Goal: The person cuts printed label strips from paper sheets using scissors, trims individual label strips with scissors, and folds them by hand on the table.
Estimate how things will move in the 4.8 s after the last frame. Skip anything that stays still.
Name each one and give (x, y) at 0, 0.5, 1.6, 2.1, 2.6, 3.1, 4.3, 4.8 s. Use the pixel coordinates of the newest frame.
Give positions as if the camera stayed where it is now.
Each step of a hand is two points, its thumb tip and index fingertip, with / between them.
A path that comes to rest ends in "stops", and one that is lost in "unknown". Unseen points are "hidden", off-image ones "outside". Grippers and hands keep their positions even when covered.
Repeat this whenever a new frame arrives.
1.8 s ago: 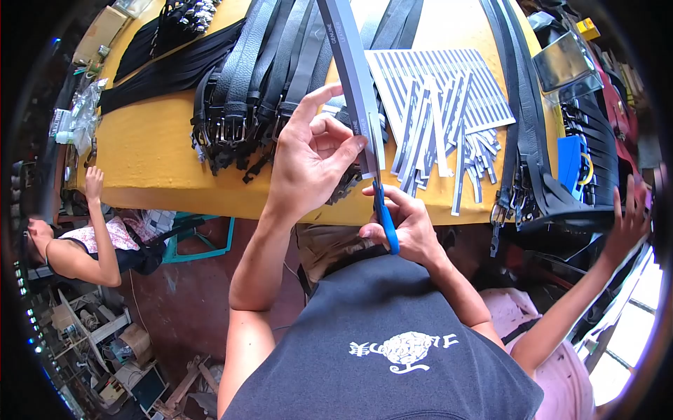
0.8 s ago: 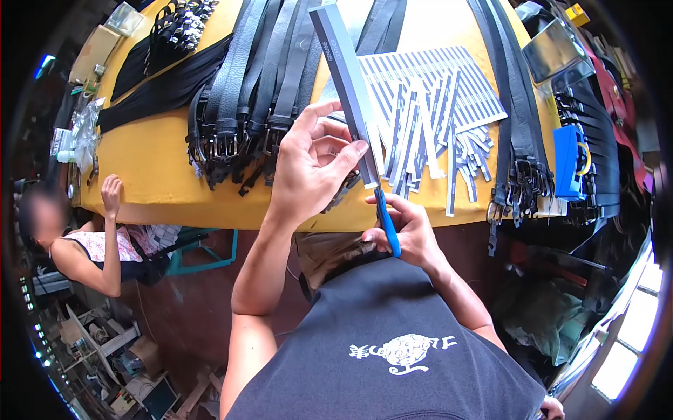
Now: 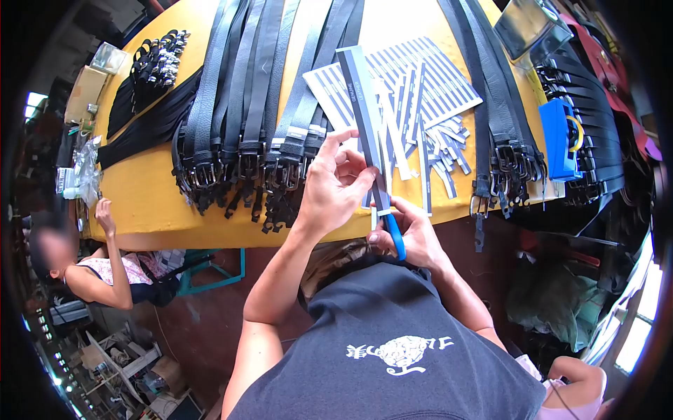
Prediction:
blue-handled scissors: (387, 210) (389, 206) (421, 187) (400, 222) (383, 231) (369, 226) (370, 214) (375, 212)
dark printed label strip: (366, 126) (369, 123) (420, 112) (388, 140) (356, 157) (339, 150) (336, 141) (347, 133)
left hand: (371, 173)/(359, 134) (372, 162)/(362, 130) (337, 193)/(312, 164) (372, 202)/(345, 159) (368, 200)/(355, 174) (350, 192)/(341, 174) (347, 178)/(320, 134) (350, 181)/(335, 144)
right hand: (369, 237)/(374, 209) (374, 232)/(389, 196) (408, 204)/(412, 174) (387, 246)/(387, 210) (370, 255)/(369, 220) (359, 248)/(357, 217) (354, 245)/(360, 202) (358, 244)/(363, 199)

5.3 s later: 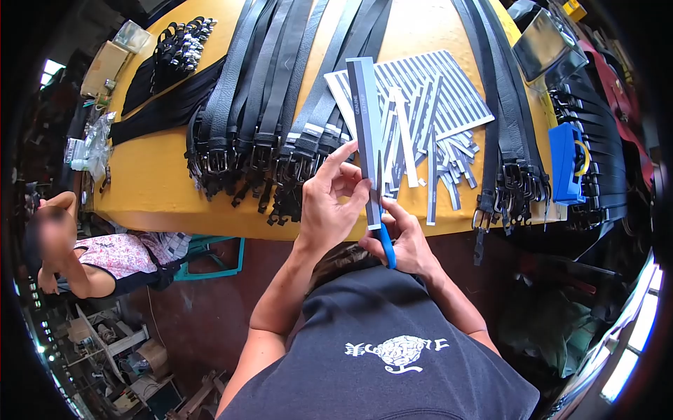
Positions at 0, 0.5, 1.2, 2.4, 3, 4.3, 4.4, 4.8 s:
blue-handled scissors: (382, 215) (380, 215) (381, 214) (381, 213) (378, 214) (366, 216) stops
dark printed label strip: (367, 140) (364, 139) (363, 139) (358, 139) (350, 141) (346, 162) stops
left hand: (367, 183)/(356, 143) (365, 182)/(352, 143) (365, 181)/(350, 141) (363, 184)/(346, 141) (351, 172)/(337, 140) (343, 178)/(333, 150) stops
right hand: (363, 243)/(370, 200) (360, 240)/(367, 201) (359, 239)/(367, 204) (360, 236)/(368, 200) (356, 236)/(365, 202) (343, 244)/(353, 206) stops

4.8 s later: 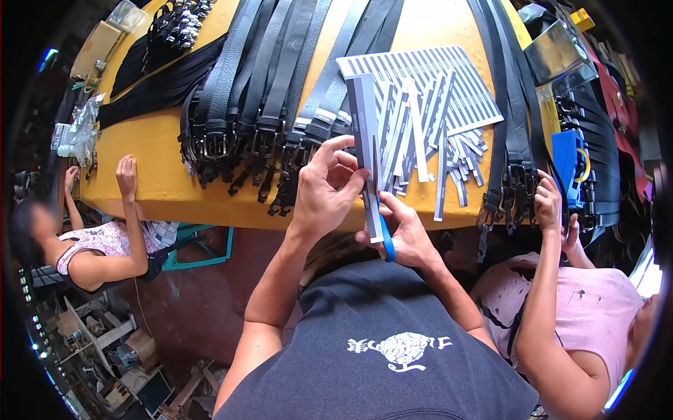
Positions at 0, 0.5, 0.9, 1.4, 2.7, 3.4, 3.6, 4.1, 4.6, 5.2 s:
dark printed label strip: (367, 154) (366, 156) (366, 159) (362, 159) (369, 171) (369, 169) (368, 169) (368, 171) (367, 172) (379, 202)
left hand: (363, 173)/(354, 141) (363, 174)/(352, 141) (362, 177)/(353, 144) (360, 175)/(350, 144) (363, 174)/(351, 137) (366, 172)/(351, 138) (365, 172)/(352, 138) (365, 174)/(348, 137) (364, 172)/(349, 140) (371, 172)/(365, 178)

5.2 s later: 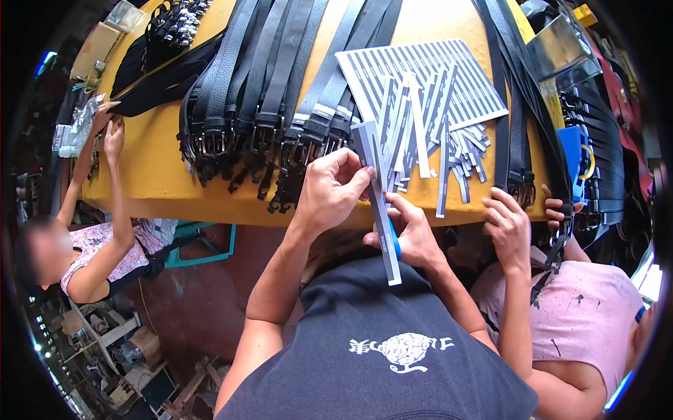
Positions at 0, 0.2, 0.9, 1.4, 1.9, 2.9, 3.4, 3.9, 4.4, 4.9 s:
blue-handled scissors: (388, 214) (389, 215) (389, 213) (390, 215) (391, 213) (391, 213) (397, 204) (408, 159) (446, 164) (517, 175)
dark printed label strip: (379, 199) (379, 200) (378, 197) (379, 209) (386, 224) (387, 231) (395, 225) (398, 189) (406, 131) (485, 143)
left hand: (370, 169)/(365, 175) (370, 168)/(365, 176) (367, 166)/(362, 174) (363, 155)/(361, 163) (371, 169)/(367, 175) (373, 168)/(371, 173) (380, 160)/(380, 165) (381, 136)/(379, 144) (389, 83)/(391, 89) (403, 152)/(386, 139)
right hand: (363, 241)/(371, 201) (364, 240)/(371, 201) (365, 234)/(369, 197) (366, 239)/(371, 203) (365, 238)/(370, 198) (365, 237)/(369, 199) (374, 229)/(379, 190) (395, 185)/(398, 162) (425, 192)/(433, 163) (493, 183)/(506, 167)

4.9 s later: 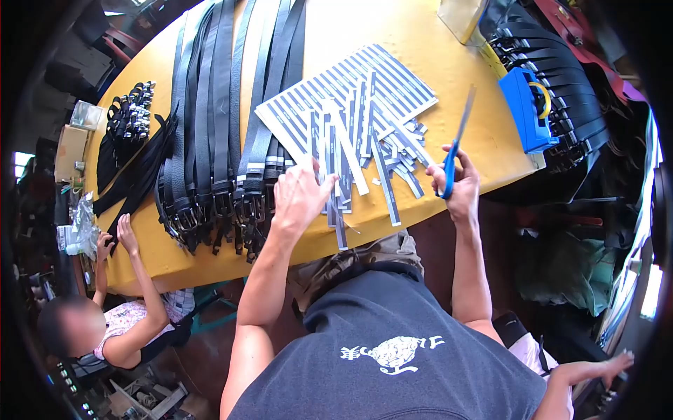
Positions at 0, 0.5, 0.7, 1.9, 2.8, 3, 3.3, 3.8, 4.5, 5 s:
blue-handled scissors: (454, 150) (437, 153) (435, 144) (472, 129) (446, 122) (431, 117) (453, 101) (487, 127) (501, 166) (513, 163)
stack of striped label sheets: (347, 103) (347, 103) (347, 103) (335, 73) (267, 27) (259, 67) (257, 76) (368, 104) (410, 140) (411, 117)
white paper strip: hidden (368, 169) (416, 158) (463, 140) (429, 138) (417, 137) (437, 118) hidden hidden hidden
left hand: (331, 177)/(313, 171) (363, 156)/(362, 151) (406, 145)/(404, 141) (304, 39)/(298, 36) (201, 9)/(198, 12) (207, 51)/(205, 53) (207, 62)/(207, 62) (311, 58)/(311, 52) (389, 92)/(389, 86) (380, 83)/(378, 66)
right hand: (430, 169)/(441, 147) (419, 172)/(427, 153) (420, 164)/(428, 145) (466, 147)/(478, 136) (435, 145)/(442, 130) (422, 141)/(429, 125) (441, 120)/(451, 110) (495, 137)/(473, 128) (487, 171)/(490, 167) (499, 172)/(504, 163)

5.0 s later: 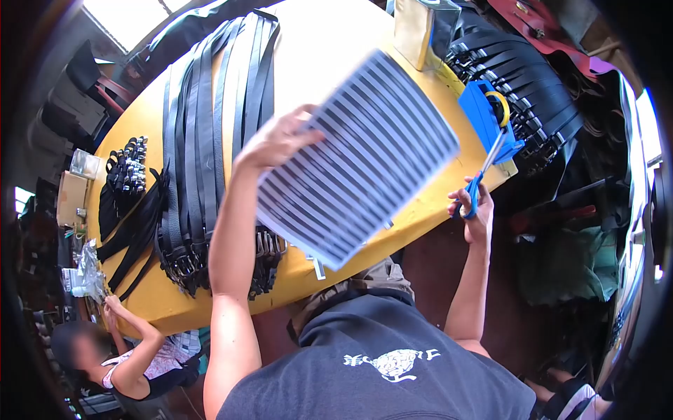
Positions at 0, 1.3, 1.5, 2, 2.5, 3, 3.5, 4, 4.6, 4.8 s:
blue-handled scissors: (480, 176) (440, 167) stops
stack of striped label sheets: (355, 160) (373, 172) (377, 189) (361, 111) (358, 48) (354, 24) stops
left hand: (326, 134)/(326, 117) (330, 179)/(325, 158) (335, 191)/(328, 168) (301, 177)/(296, 165) (312, 260)/(308, 251) (313, 232)/(298, 220) (307, 225)/(295, 212) (306, 228)/(297, 214) (315, 225)/(297, 213) (316, 223)/(295, 211)
right hand: (459, 190)/(466, 179) (419, 222)/(419, 203) (416, 234)/(417, 214) (404, 143)/(405, 122) (381, 57)/(393, 61) (377, 184)/(388, 185) (435, 172)/(445, 162) (433, 170)/(444, 159) (419, 33)/(465, 30) (417, 26)/(450, 20)

